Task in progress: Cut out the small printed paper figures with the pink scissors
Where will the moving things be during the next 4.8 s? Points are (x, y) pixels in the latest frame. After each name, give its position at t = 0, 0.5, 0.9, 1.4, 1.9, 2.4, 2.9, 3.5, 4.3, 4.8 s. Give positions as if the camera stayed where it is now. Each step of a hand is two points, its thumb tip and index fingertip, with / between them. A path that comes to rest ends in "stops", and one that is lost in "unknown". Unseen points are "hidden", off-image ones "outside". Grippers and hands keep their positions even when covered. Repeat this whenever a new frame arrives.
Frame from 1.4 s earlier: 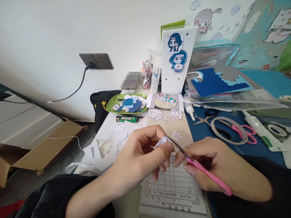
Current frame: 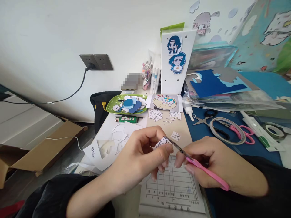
pink-handled scissors: (195, 162) (195, 162) (195, 162) (192, 157) (193, 163) (193, 165) (193, 166) (193, 166) (193, 164) (194, 163)
small line-printed paper figure: (162, 143) (162, 143) (162, 143) (161, 135) (165, 143) (165, 146) stops
left hand: (175, 145)/(166, 155) (174, 146)/(166, 156) (174, 145)/(167, 156) (169, 134)/(168, 140) (170, 137)/(166, 147) (171, 140)/(165, 150) (172, 141)/(166, 153) (173, 141)/(166, 151) stops
right hand: (187, 174)/(177, 175) (188, 173)/(178, 175) (190, 170)/(178, 175) (184, 164)/(176, 165) (180, 170)/(179, 172) (182, 174)/(172, 176) (181, 172)/(174, 173) (184, 173)/(172, 174) (183, 172)/(173, 175) (187, 174)/(178, 174)

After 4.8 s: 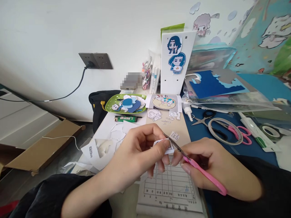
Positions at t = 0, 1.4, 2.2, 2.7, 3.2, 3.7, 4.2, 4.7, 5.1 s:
pink-handled scissors: (193, 163) (197, 166) (193, 159) (194, 162) (197, 166) stops
small line-printed paper figure: (165, 146) (164, 149) (161, 136) (159, 138) (159, 141) stops
left hand: (172, 141)/(164, 150) (173, 143)/(166, 153) (172, 137)/(170, 148) (171, 140)/(166, 149) (173, 144)/(167, 154) (172, 145)/(167, 154) (172, 149)/(166, 157) stops
right hand: (185, 174)/(176, 173) (186, 174)/(179, 179) (186, 170)/(177, 169) (187, 172)/(175, 173) (184, 174)/(177, 178) stops

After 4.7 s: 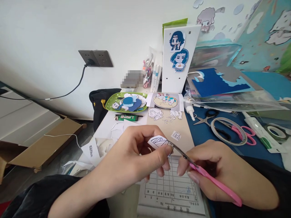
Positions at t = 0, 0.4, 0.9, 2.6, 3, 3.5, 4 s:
left hand: (174, 151)/(169, 158) (173, 149)/(168, 159) (174, 150)/(168, 159) (175, 144)/(166, 156) (176, 144)/(168, 156) (175, 143)/(168, 157) (173, 143)/(167, 158)

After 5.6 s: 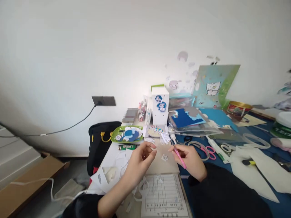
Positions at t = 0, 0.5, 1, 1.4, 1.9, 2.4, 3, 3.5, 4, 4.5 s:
pink-handled scissors: (178, 155) (158, 118) (185, 114) (171, 127) (172, 133) (176, 139) (176, 142) stops
small line-printed paper figure: (165, 138) (147, 98) (164, 92) (145, 106) (143, 113) (146, 118) (148, 124) (147, 126) stops
right hand: (171, 157)/(170, 156) (150, 116)/(147, 118) (175, 117)/(172, 118) (171, 133)/(164, 134) (172, 138)/(163, 140) (168, 146)/(162, 149) (164, 153)/(158, 153) (166, 150)/(159, 152) (168, 152)/(159, 153) (168, 152)/(159, 154)

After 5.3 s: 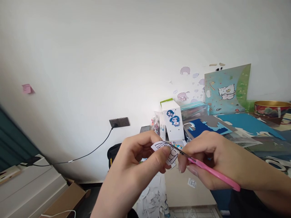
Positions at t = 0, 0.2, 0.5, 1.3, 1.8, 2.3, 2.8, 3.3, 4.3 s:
pink-handled scissors: (199, 163) (198, 163) (195, 158) (191, 160) (193, 163) stops
small line-printed paper figure: (165, 151) (165, 151) (164, 145) (164, 142) (165, 146) (165, 147) stops
left hand: (170, 143)/(176, 156) (169, 148)/(176, 162) (174, 145)/(176, 157) (167, 137)/(166, 156) (170, 142)/(169, 161) (171, 141)/(171, 157) (172, 141)/(173, 159) (171, 142)/(168, 159) (170, 143)/(170, 161)
right hand: (193, 174)/(185, 177) (193, 173)/(184, 176) (189, 170)/(183, 173) (179, 170)/(179, 173) (181, 171)/(177, 173) (182, 182)/(177, 178) (181, 176)/(175, 177) (183, 174)/(182, 178) (185, 173)/(175, 177)

